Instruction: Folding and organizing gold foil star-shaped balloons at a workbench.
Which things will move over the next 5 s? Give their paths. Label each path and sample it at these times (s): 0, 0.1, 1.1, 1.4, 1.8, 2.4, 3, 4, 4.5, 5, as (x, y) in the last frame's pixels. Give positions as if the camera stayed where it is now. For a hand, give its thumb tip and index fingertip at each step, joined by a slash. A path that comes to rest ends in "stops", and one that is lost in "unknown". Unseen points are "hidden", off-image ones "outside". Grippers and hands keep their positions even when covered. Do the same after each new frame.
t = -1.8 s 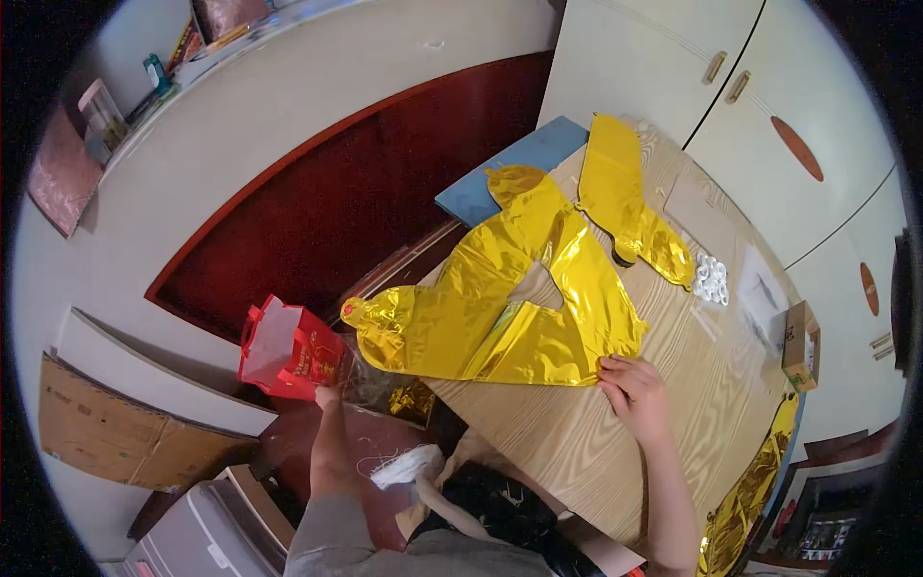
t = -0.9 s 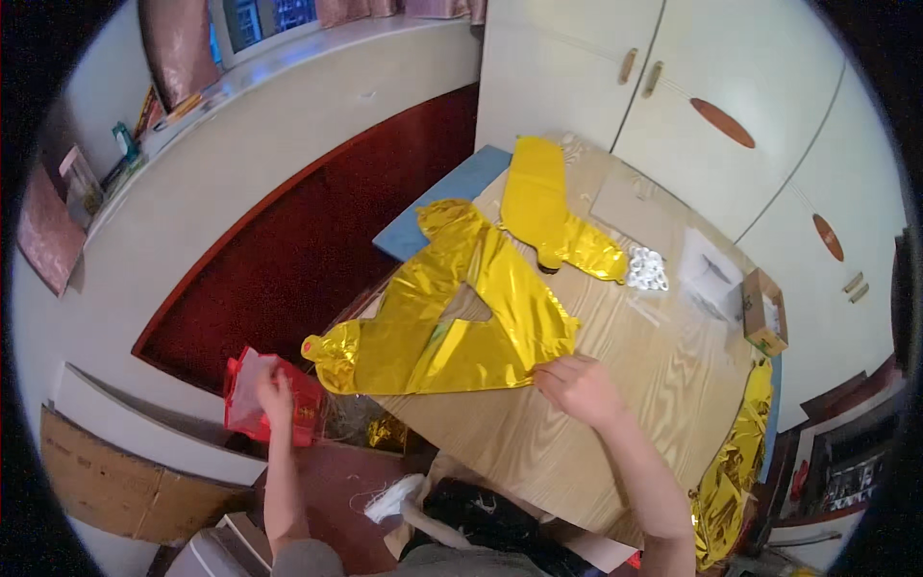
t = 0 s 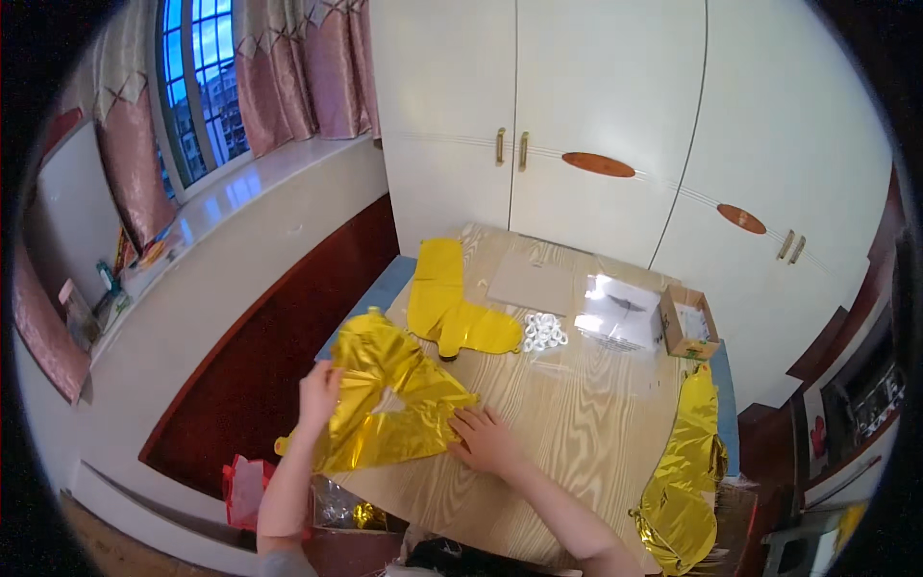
gold foil number 4 balloon: (378, 404) (370, 398) (240, 313) (274, 363) (470, 441) (518, 476) (551, 479) (547, 477) (545, 476) (539, 475)
left hand: (339, 370)/(334, 368) (319, 359)/(315, 358) (196, 256)/(190, 254) (284, 294)/(281, 287) (423, 391)/(416, 377) (501, 386)/(497, 384) (539, 499)/(553, 459) unknown
right hand: (453, 443)/(454, 417) (451, 444)/(453, 417) (453, 441)/(457, 415) (454, 437)/(462, 407) (482, 447)/(509, 380) (606, 500)/(614, 489) (605, 441)/(606, 418) (574, 358)/(573, 349) (555, 367)/(554, 360) (547, 364)/(551, 358)

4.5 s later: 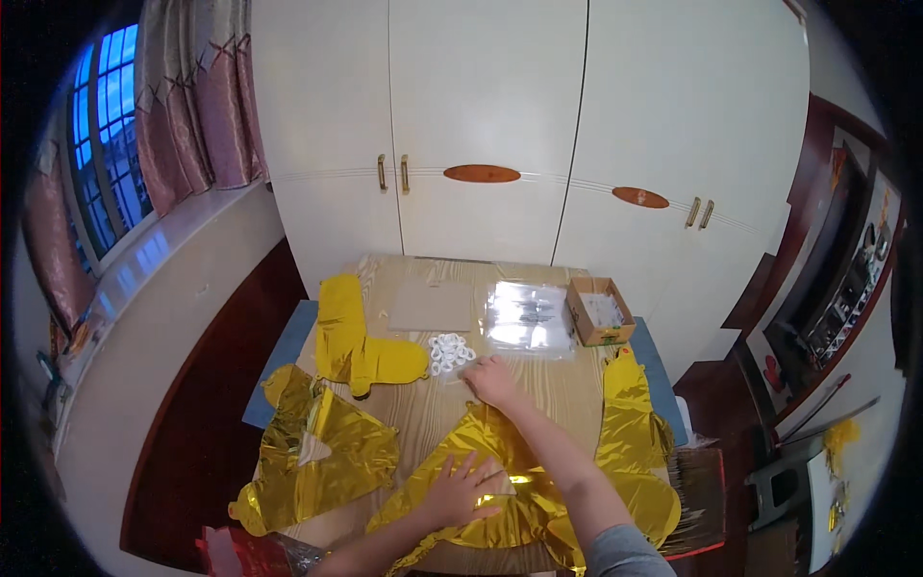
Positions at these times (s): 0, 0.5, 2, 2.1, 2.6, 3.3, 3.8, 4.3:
gold foil number 4 balloon: (483, 490) (478, 492) (497, 467) (498, 467) (494, 468) (431, 494) (423, 489) (427, 479)
long gold foil number balloon: (635, 440) (635, 440) (658, 445) (675, 424) (754, 375) (516, 478) (502, 494) (509, 481)
left hand: (498, 510)/(503, 475) (493, 505)/(502, 471) (615, 501)/(626, 460) (610, 502)/(621, 461) (608, 475)/(611, 440) (473, 506)/(476, 473) (488, 517)/(491, 477) (504, 500)/(505, 460)
right hand: (469, 382)/(467, 376) (460, 381)/(464, 375) (694, 424)/(675, 422) (717, 414)/(699, 409) (735, 404)/(723, 405) (462, 538)/(465, 522) (524, 457)/(525, 439) (530, 435)/(531, 415)

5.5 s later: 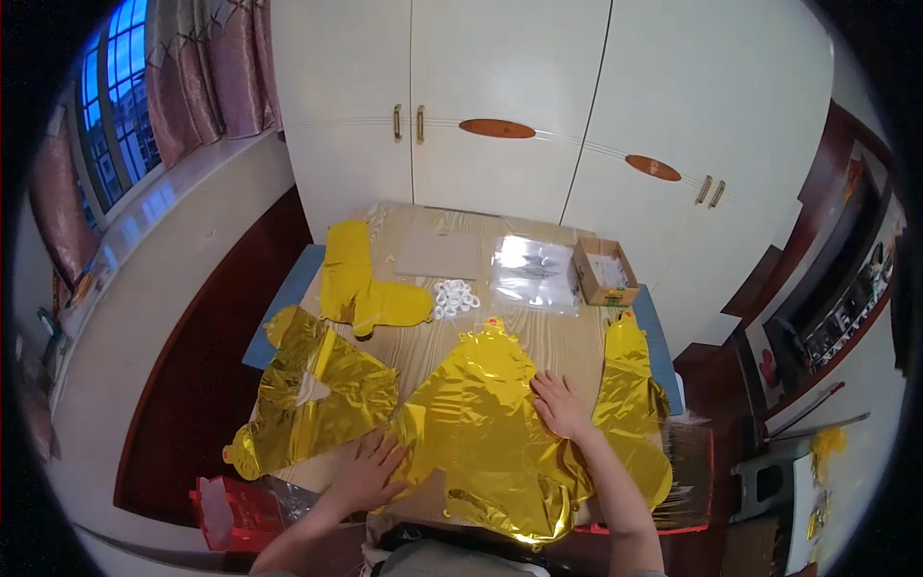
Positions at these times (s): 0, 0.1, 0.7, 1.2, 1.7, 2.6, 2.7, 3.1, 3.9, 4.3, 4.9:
left hand: (407, 485)/(402, 446) (401, 492)/(393, 455) outside outside outside (372, 326)/(368, 324) (384, 325)/(380, 322) (461, 319)/(455, 318) outside outside outside
right hand: (537, 403)/(536, 379) (536, 402)/(535, 379) (539, 389)/(539, 366) (504, 323)/(501, 318) (483, 312)/(482, 307) (413, 344)/(415, 338) (416, 345)/(417, 339) (485, 314)/(486, 313) (520, 432)/(518, 420) (534, 454)/(535, 444) (549, 450)/(549, 441)

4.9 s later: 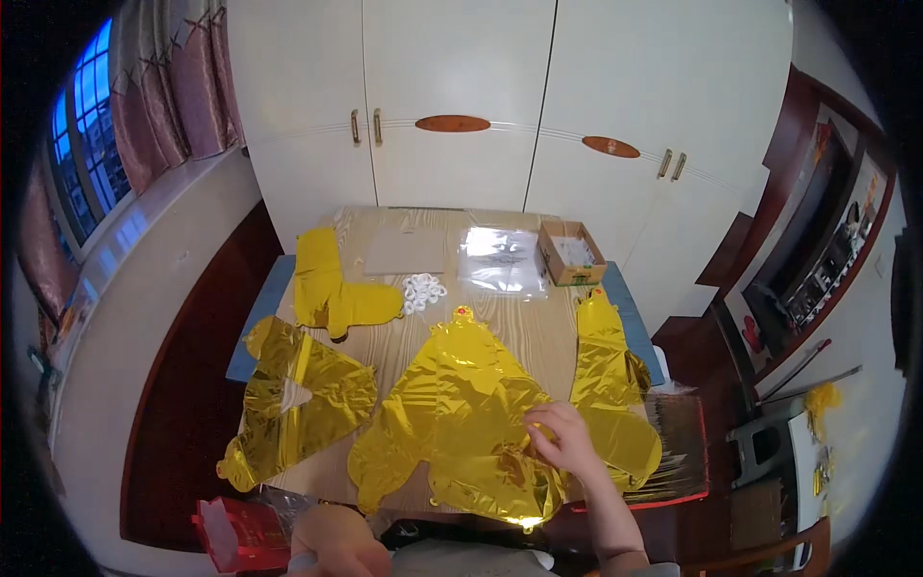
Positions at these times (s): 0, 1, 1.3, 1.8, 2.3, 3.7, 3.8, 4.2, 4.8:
left hand: outside outside outside (354, 476)/(353, 463) (367, 329)/(361, 318) (354, 299)/(351, 306) (351, 297)/(353, 300) (344, 288)/(347, 305) (334, 282)/(345, 294)
right hand: (530, 429)/(529, 419) (568, 442)/(567, 434) (513, 442)/(512, 431) (463, 404)/(463, 379) (397, 358)/(392, 338) (375, 325)/(366, 304) (373, 326)/(366, 304) (349, 301)/(367, 295) (339, 307)/(356, 294)

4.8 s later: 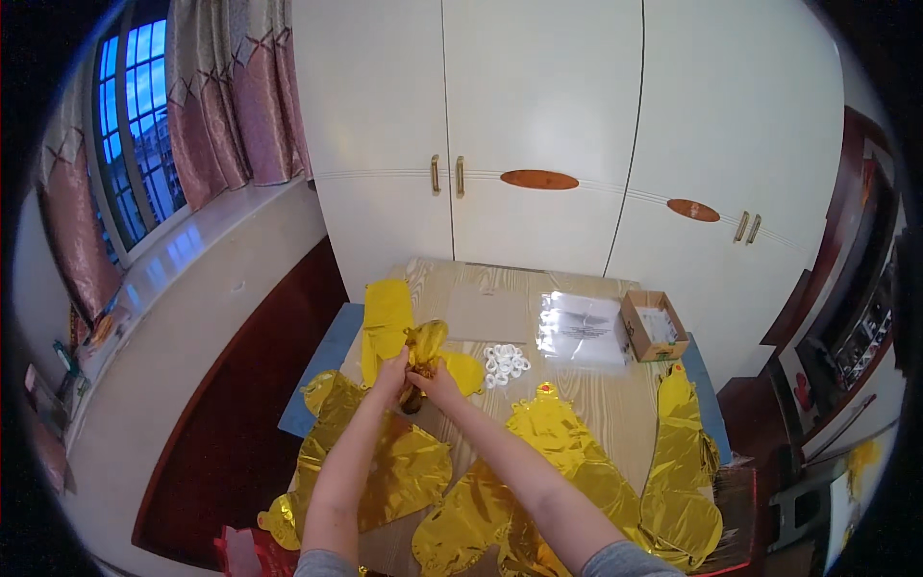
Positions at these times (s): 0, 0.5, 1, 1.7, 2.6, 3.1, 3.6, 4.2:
L-shaped gold foil balloon: (404, 348) (396, 355) (393, 350) (331, 266) (566, 533) (558, 532) (566, 529) (566, 527)
left hand: (405, 345)/(416, 358) (422, 373)/(420, 364) (374, 330)/(373, 331) (306, 238)/(307, 233) outside/(566, 572) outside/(552, 562) (535, 540)/(545, 501) (553, 547)/(560, 504)
right hand: (409, 372)/(427, 358) (422, 362)/(433, 370) (420, 405)/(420, 388) (415, 407)/(414, 387) (635, 504)/(624, 494) (633, 550)/(625, 544) (622, 515)/(619, 505) (598, 504)/(597, 493)

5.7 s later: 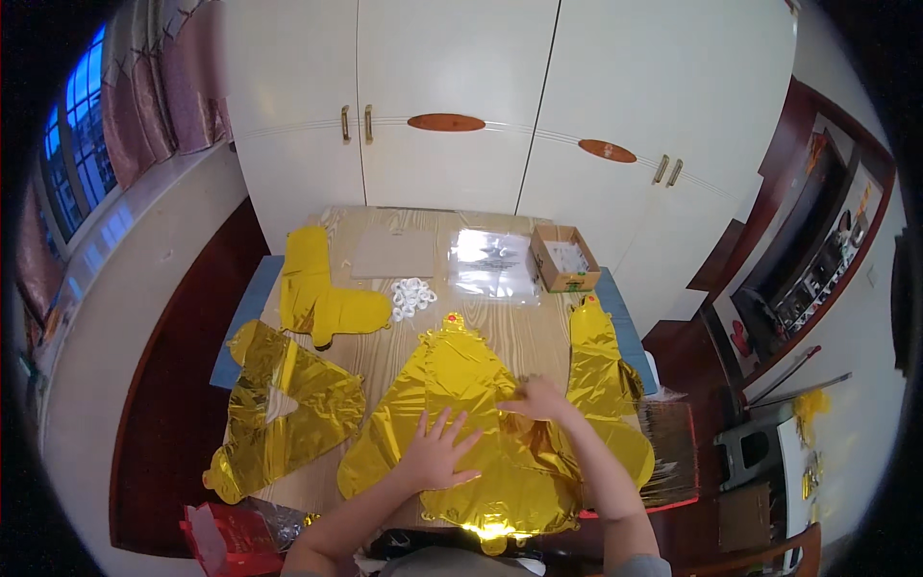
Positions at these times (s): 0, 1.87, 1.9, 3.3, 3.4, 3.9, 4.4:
right hand: (504, 413)/(515, 395) (491, 440)/(488, 393) (491, 440)/(488, 390) (491, 446)/(487, 377) (492, 447)/(492, 380) (558, 540)/(567, 536) (526, 531)/(532, 524)

